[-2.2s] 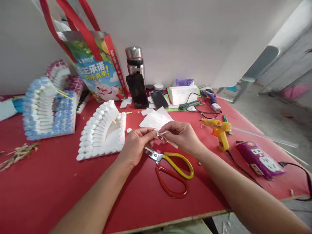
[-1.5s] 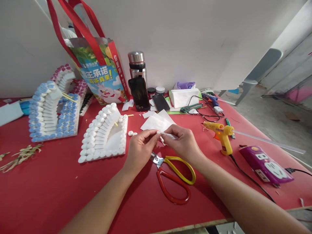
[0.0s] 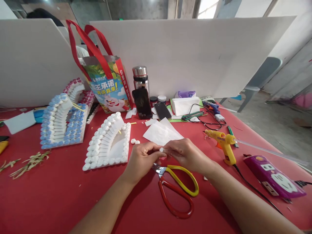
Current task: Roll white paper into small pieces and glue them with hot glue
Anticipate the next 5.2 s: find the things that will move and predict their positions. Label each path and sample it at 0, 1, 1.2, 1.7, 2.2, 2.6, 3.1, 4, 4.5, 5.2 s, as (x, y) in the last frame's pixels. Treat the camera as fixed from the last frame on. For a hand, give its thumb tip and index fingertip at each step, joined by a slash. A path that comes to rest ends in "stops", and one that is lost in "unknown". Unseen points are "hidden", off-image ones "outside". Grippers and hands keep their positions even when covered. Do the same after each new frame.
small rolled white paper piece: (162, 150) (170, 150) (169, 148) (160, 143) (161, 144) (162, 144) (161, 148) (168, 147) (162, 144) (164, 146)
left hand: (166, 154)/(165, 154) (162, 144)/(167, 144) (162, 144)/(168, 142) (162, 144)/(163, 143) (164, 146)/(164, 145) (164, 146)/(164, 146) (167, 152)/(164, 148) (163, 145)/(164, 143) (164, 145)/(165, 145) (165, 147)/(164, 146)
right hand: (167, 152)/(164, 157) (169, 134)/(162, 143) (166, 139)/(164, 144) (162, 145)/(165, 154) (163, 145)/(165, 149) (164, 145)/(166, 149) (165, 151)/(165, 155) (167, 142)/(168, 146) (164, 145)/(167, 146) (168, 149)/(168, 150)

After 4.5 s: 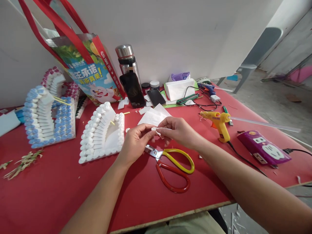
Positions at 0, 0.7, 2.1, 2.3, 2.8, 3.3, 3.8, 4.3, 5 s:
left hand: (157, 130)/(158, 130) (158, 133)/(157, 132) (158, 136)/(158, 132) (160, 138)/(156, 136) (156, 130)/(159, 126) (156, 130)/(160, 126) (157, 130)/(159, 127) (161, 136)/(156, 133) (159, 133)/(161, 128)
right hand: (157, 130)/(160, 131) (162, 134)/(161, 135) (156, 133)/(159, 135) (157, 136)/(159, 139) (160, 122)/(161, 129) (161, 127)/(161, 131) (157, 131)/(163, 131) (162, 134)/(161, 137) (160, 130)/(163, 133)

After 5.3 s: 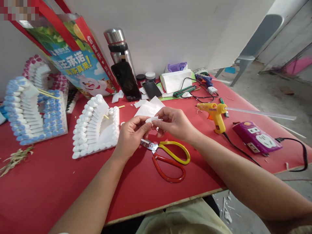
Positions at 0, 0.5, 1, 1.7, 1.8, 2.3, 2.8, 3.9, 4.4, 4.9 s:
small rolled white paper piece: (151, 120) (150, 123) (152, 122) (152, 125) (152, 125) (151, 123) (150, 123) (150, 125) (144, 120) (139, 120)
left hand: (153, 123)/(153, 122) (155, 125)/(153, 126) (151, 124)/(154, 121) (152, 126)/(157, 122) (153, 125)/(157, 121) (154, 125)/(153, 121) (155, 127)/(152, 123) (155, 128)/(154, 124) (146, 120)/(149, 120) (139, 123)/(143, 120)
right hand: (152, 122)/(157, 121) (156, 126)/(156, 127) (158, 109)/(157, 118) (151, 126)/(157, 124) (151, 125)/(157, 124) (156, 123)/(158, 123) (156, 124)/(155, 127) (154, 126)/(155, 129) (156, 115)/(160, 123) (157, 128)/(166, 137)

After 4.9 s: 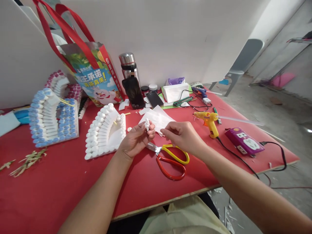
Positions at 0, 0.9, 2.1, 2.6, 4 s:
yellow hot glue gun: (209, 120) (196, 109) (165, 122) stops
left hand: (147, 127)/(150, 125) (151, 126)/(152, 124) (145, 123)/(145, 120) stops
right hand: (162, 131)/(169, 139) (188, 117)/(186, 119) (160, 128)/(165, 134) stops

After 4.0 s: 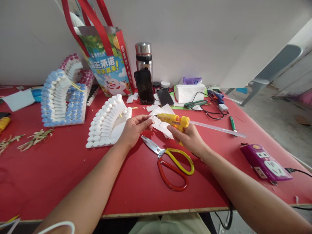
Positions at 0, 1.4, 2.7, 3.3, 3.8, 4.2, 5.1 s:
small rolled white paper piece: (153, 120) (149, 119) (151, 119) (154, 123) (159, 126) (160, 126) (162, 129)
yellow hot glue gun: (175, 122) (176, 123) (176, 122) (193, 111) (201, 118) stops
left hand: (152, 120)/(153, 118) (148, 119)/(150, 119) (149, 120)/(150, 121) (154, 122)/(155, 123) (159, 127)/(160, 126) (161, 128)/(160, 127) (166, 132)/(162, 130)
right hand: (169, 127)/(174, 136) (170, 129)/(174, 137) (169, 128)/(176, 138) (185, 115)/(188, 126) (194, 122)/(205, 128) (200, 136)/(197, 132) (168, 129)/(165, 127)

